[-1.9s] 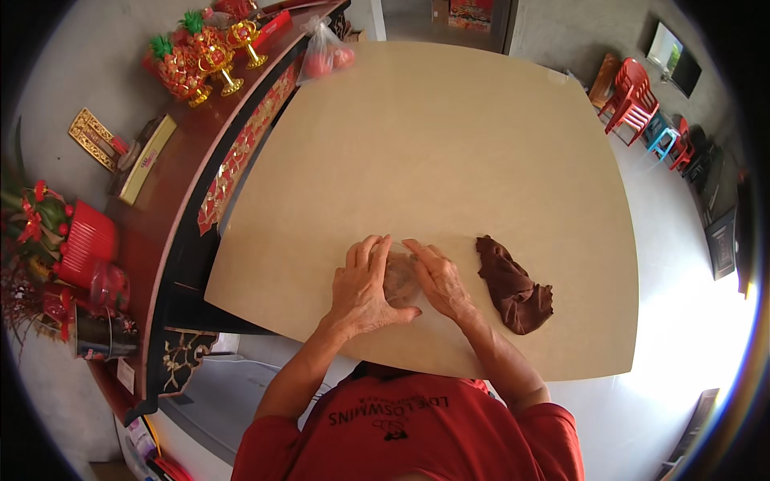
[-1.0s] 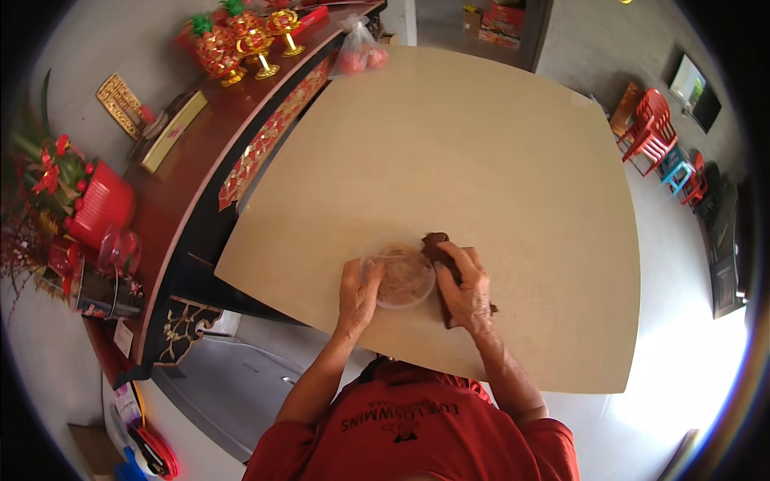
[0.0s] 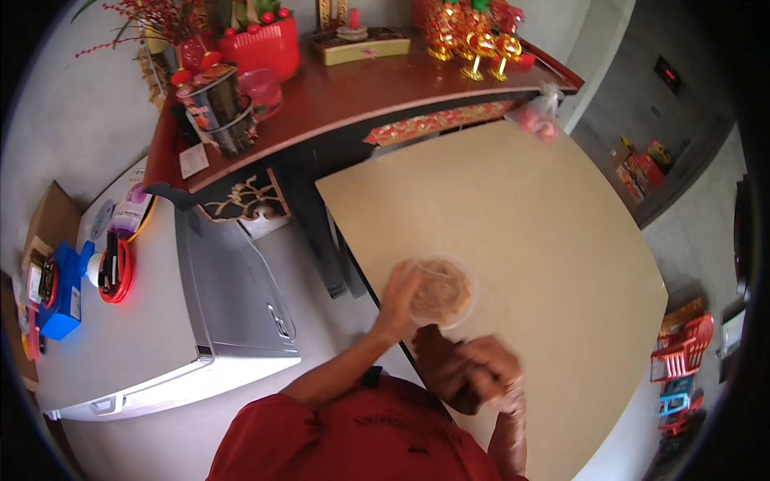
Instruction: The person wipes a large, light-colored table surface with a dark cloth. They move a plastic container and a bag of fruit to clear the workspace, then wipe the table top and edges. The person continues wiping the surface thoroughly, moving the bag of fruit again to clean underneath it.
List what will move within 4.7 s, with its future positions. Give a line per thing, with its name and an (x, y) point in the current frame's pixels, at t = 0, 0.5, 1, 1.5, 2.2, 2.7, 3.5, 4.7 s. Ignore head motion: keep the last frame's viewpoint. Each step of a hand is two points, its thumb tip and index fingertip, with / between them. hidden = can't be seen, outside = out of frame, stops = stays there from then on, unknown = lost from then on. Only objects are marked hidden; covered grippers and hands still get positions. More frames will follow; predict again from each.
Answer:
clear round plastic food container: (438, 291) (436, 313) (368, 288) (313, 265) (307, 121) (299, 107) (292, 102) (292, 102)
dark brown cloth: (450, 368) (451, 354) (400, 361) (382, 324) (428, 297) (423, 300) (402, 264) (462, 166)
left hand: (416, 273)/(418, 262) (401, 296)/(420, 283) (341, 287)/(346, 276) (288, 270)/(298, 254) (293, 125)/(283, 126) (301, 95)/(283, 111) (335, 188)/(326, 173) (375, 226)/(363, 198)
right hand: (470, 368)/(460, 350) (478, 309)/(458, 297) (410, 348)/(400, 337) (401, 314)/(404, 295) (426, 303)/(434, 283) (420, 304)/(429, 284) (385, 278)/(398, 253) (463, 158)/(473, 152)

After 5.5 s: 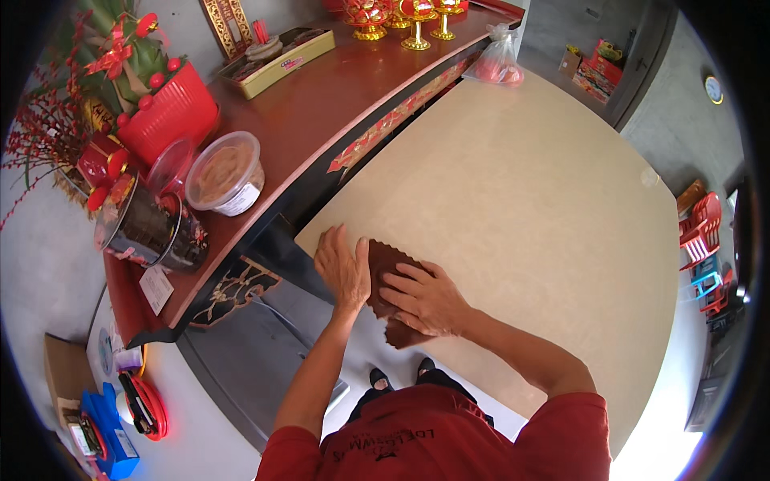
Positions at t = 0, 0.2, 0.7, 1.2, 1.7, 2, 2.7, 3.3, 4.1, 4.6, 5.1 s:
dark brown cloth: (398, 289) (413, 245) (403, 128) (297, 217) (308, 203) (292, 243) (368, 140) (414, 102) (235, 298) (342, 231) (410, 171)
left hand: (367, 242)/(343, 227) (375, 248)/(349, 231) (371, 249)/(345, 233) (354, 264)/(328, 258) (346, 250)/(315, 243) (353, 249)/(328, 241) (346, 254)/(331, 241) (347, 258)/(329, 244) (346, 250)/(318, 242) (324, 259)/(312, 247) (357, 249)/(343, 232)
right hand: (399, 309)/(386, 288) (414, 264)/(409, 238) (406, 108)/(404, 105) (289, 216)/(291, 215) (296, 196)/(299, 188) (302, 229)/(301, 226) (344, 145)/(357, 131) (398, 86)/(406, 89) (235, 301)/(237, 288) (332, 264)/(325, 254) (400, 188)/(395, 173)

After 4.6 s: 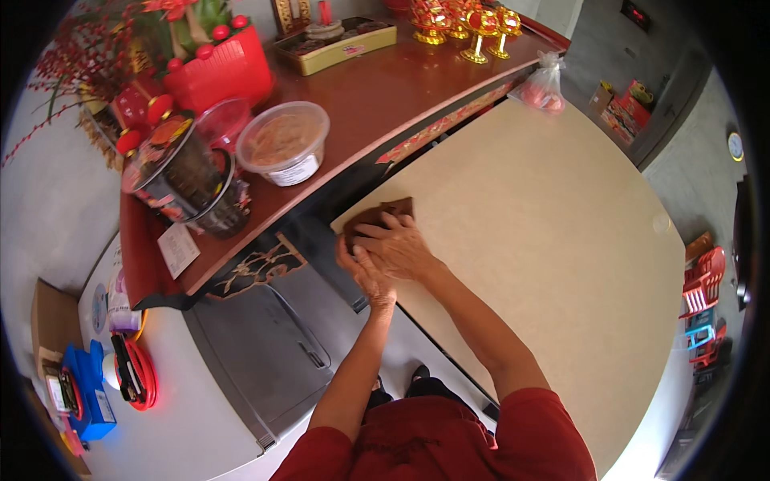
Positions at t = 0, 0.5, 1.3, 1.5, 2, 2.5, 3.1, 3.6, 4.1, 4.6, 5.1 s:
dark brown cloth: (378, 222) (448, 176) (472, 278) (494, 329) (529, 213) (554, 242) (517, 357) (488, 202) (382, 197) (407, 270) (519, 386)
left hand: (356, 247)/(342, 235) (388, 243)/(376, 225) (387, 239)/(373, 219) (390, 240)/(373, 219) (394, 247)/(372, 224) (396, 239)/(371, 220) (402, 241)/(379, 221) (405, 246)/(380, 228) (387, 239)/(351, 224) (377, 279)/(355, 267) (481, 314)/(473, 299)
right hand: (362, 254)/(356, 243) (437, 190)/(434, 175) (456, 310)/(447, 293) (480, 365)/(478, 345) (514, 233)/(519, 207) (540, 265)/(542, 242) (501, 394)/(496, 372) (475, 225)/(473, 199) (361, 232)/(354, 206) (392, 310)/(384, 297) (499, 414)/(504, 394)

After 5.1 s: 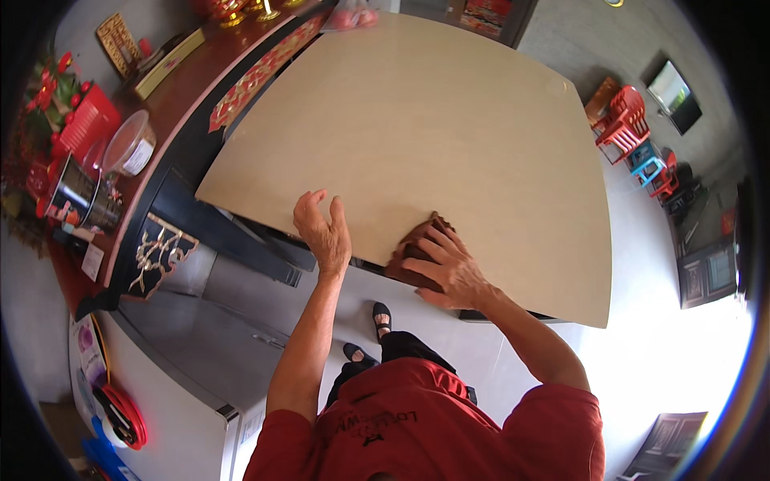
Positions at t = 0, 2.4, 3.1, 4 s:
dark brown cloth: (421, 253) (393, 156) (377, 191) (475, 181)
left hand: (338, 202)/(324, 193) (369, 211)/(347, 198) (365, 201)/(337, 184) (365, 216)/(354, 205)
right hand: (423, 291)/(407, 266) (385, 193)/(375, 166) (373, 231)/(359, 207) (464, 210)/(460, 182)

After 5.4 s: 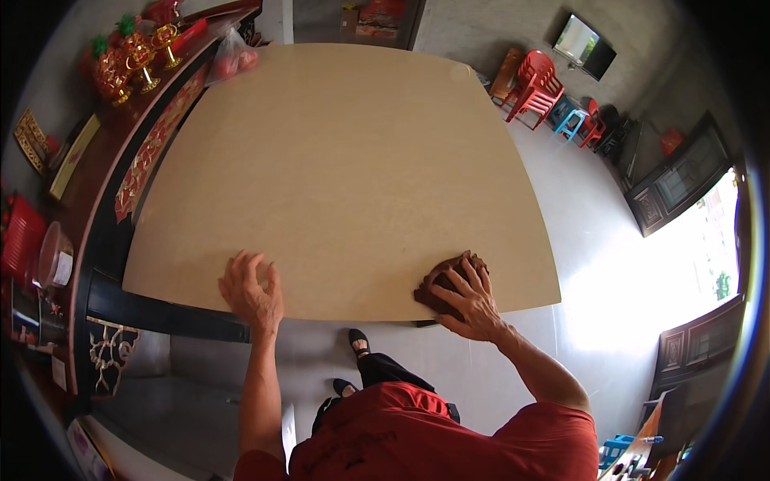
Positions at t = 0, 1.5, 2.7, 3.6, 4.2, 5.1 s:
dark brown cloth: (450, 284) (460, 197) (480, 163) (480, 232) (538, 279) (372, 265)
left hand: (272, 268)/(261, 259) (267, 273)/(256, 264) (250, 278)/(242, 268) (248, 265)/(239, 256) (267, 260)/(244, 249) (278, 257)/(254, 249)
right hand: (439, 316)/(431, 285) (444, 215)/(446, 189) (465, 176)/(467, 156) (465, 259)/(463, 232) (523, 286)/(534, 267) (363, 298)/(357, 267)

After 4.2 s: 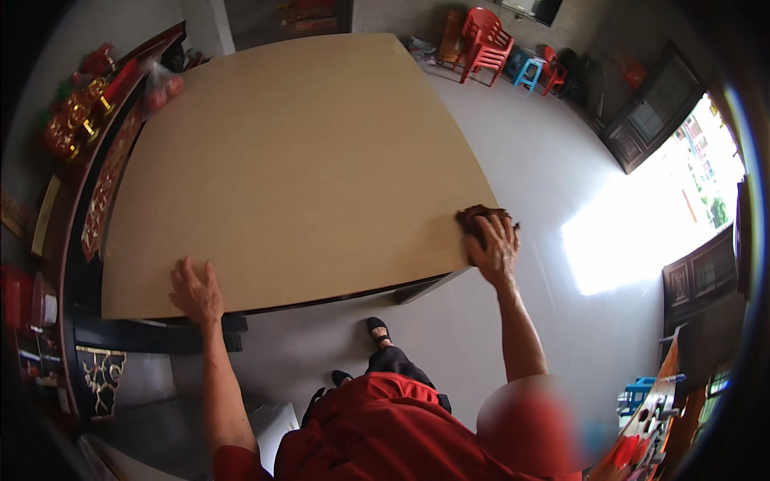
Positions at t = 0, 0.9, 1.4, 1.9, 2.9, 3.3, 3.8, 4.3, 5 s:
dark brown cloth: (485, 230) (290, 249) (230, 202) (355, 110) (252, 127) (390, 99) (453, 135) (370, 212) (171, 291)
left hand: (207, 265)/(187, 260) (209, 260)/(191, 257) (215, 271)/(197, 264) (213, 283)/(194, 272) (207, 288)/(193, 275) (203, 291)/(190, 279) (207, 279)/(194, 270) (215, 266)/(195, 261) (188, 336)/(186, 333)
right hand: (469, 241)/(477, 218) (289, 283)/(277, 254) (233, 224)/(223, 202) (339, 117)/(346, 101) (249, 141)/(247, 125) (379, 108)/(385, 93) (439, 144)/(445, 127) (360, 241)/(356, 207) (186, 318)/(162, 312)

